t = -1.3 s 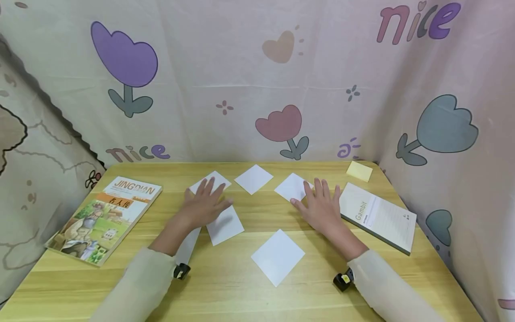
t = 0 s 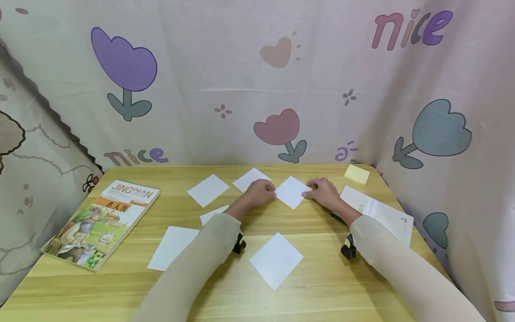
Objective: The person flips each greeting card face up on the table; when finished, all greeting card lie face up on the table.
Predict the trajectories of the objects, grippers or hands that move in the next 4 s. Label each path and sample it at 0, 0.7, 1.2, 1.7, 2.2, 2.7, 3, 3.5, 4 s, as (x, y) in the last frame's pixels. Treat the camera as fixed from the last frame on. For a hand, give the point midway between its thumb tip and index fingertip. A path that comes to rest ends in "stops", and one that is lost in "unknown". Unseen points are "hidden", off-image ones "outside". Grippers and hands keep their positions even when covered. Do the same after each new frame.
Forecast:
sunflower greeting card: (292, 192) (292, 191) (293, 190) (288, 183) (278, 185) (269, 195) (266, 195) (263, 192) (263, 190)
left hand: (271, 194) (271, 193) (271, 192) (266, 184) (253, 181) (244, 188) (240, 190) stops
right hand: (301, 190) (303, 189) (304, 188) (301, 184) (295, 189) (286, 201) (282, 203) (281, 196) (283, 195)

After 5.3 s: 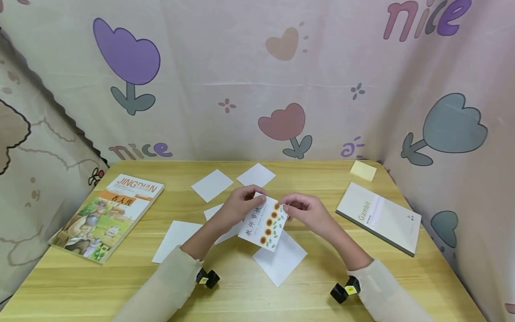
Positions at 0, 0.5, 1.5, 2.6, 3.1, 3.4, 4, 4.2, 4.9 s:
sunflower greeting card: (264, 223) (280, 192) (292, 203) (300, 195) stops
left hand: (261, 198) (257, 189) (271, 191) (280, 186) (281, 186) (283, 182) (265, 210) (258, 233) (248, 255)
right hand: (278, 206) (292, 188) (302, 190) (309, 186) (308, 185) (307, 183) (287, 218) (279, 234) (279, 238)

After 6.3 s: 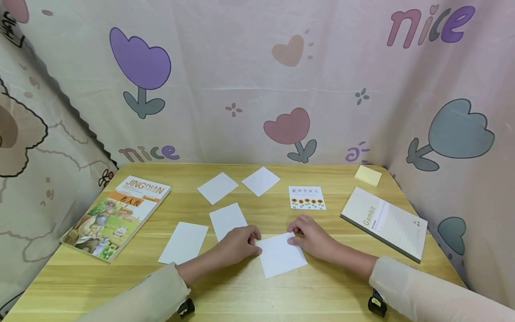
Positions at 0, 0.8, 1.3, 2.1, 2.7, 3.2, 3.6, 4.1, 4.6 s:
pink carnation greeting card: (282, 255) (280, 251) (280, 251) (280, 229) (272, 213) (272, 215) (280, 211) (279, 215) (282, 209)
left hand: (256, 249) (257, 245) (255, 244) (257, 218) (252, 196) (258, 205) (275, 215) (275, 214) (259, 199)
right hand: (284, 240) (286, 241) (285, 240) (290, 217) (285, 207) (282, 208) (280, 206) (278, 202) (288, 198)

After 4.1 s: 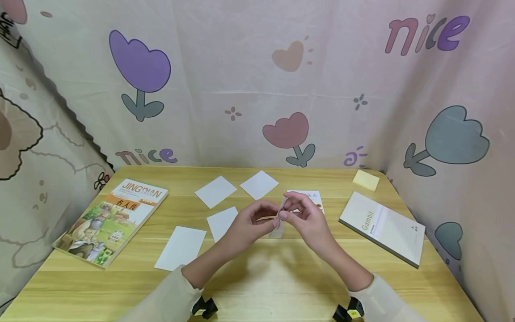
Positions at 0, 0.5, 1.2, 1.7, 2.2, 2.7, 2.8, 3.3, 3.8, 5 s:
pink carnation greeting card: (278, 219) (282, 213) (276, 212) (289, 231) (307, 239) (312, 235) stops
left hand: (275, 218) (258, 203) (253, 196) (268, 217) (286, 226) (291, 222) (291, 222) (291, 223) (291, 223) (240, 180)
right hand: (278, 206) (287, 202) (291, 200) (301, 216) (316, 226) (322, 224) (321, 224) (321, 223) (321, 224) (272, 179)

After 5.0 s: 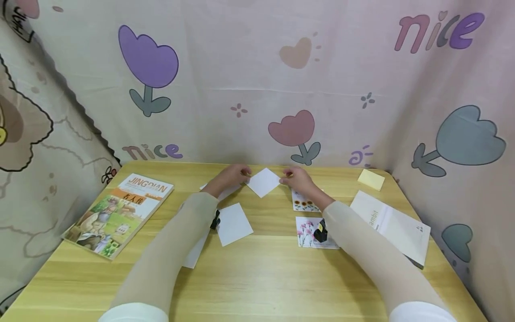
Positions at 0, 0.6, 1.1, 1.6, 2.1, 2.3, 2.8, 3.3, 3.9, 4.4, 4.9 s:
plum blossom greeting card: (264, 182) (265, 182) (265, 182) (262, 181) (268, 183) (272, 189) (279, 216) (282, 221) (288, 210) (285, 213) (287, 224)
left hand: (245, 177) (245, 179) (246, 179) (247, 175) (251, 175) (254, 179) (261, 204) (270, 214) (277, 226) (266, 211) (266, 212)
right hand: (276, 176) (273, 180) (273, 180) (272, 175) (280, 176) (286, 180) (297, 211) (302, 215) (304, 203) (300, 203) (297, 208)

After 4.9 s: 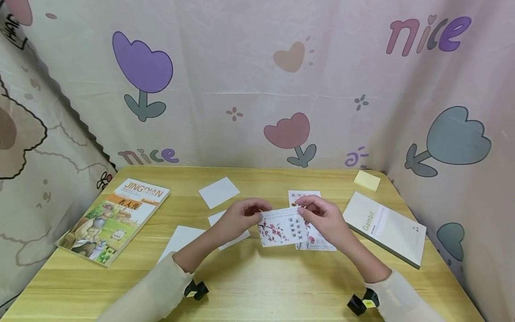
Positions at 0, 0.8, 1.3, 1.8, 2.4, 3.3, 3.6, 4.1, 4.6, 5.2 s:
plum blossom greeting card: (282, 226) (270, 217) (267, 192) (269, 219) (270, 210) (267, 201) (267, 200) (268, 199) stops
left hand: (263, 214) (257, 199) (243, 186) (252, 195) (248, 196) (246, 189) (247, 190) (248, 191) (240, 187) (211, 208)
right hand: (293, 210) (278, 207) (278, 204) (280, 216) (280, 194) (275, 190) (275, 190) (275, 191) (271, 189) (235, 206)

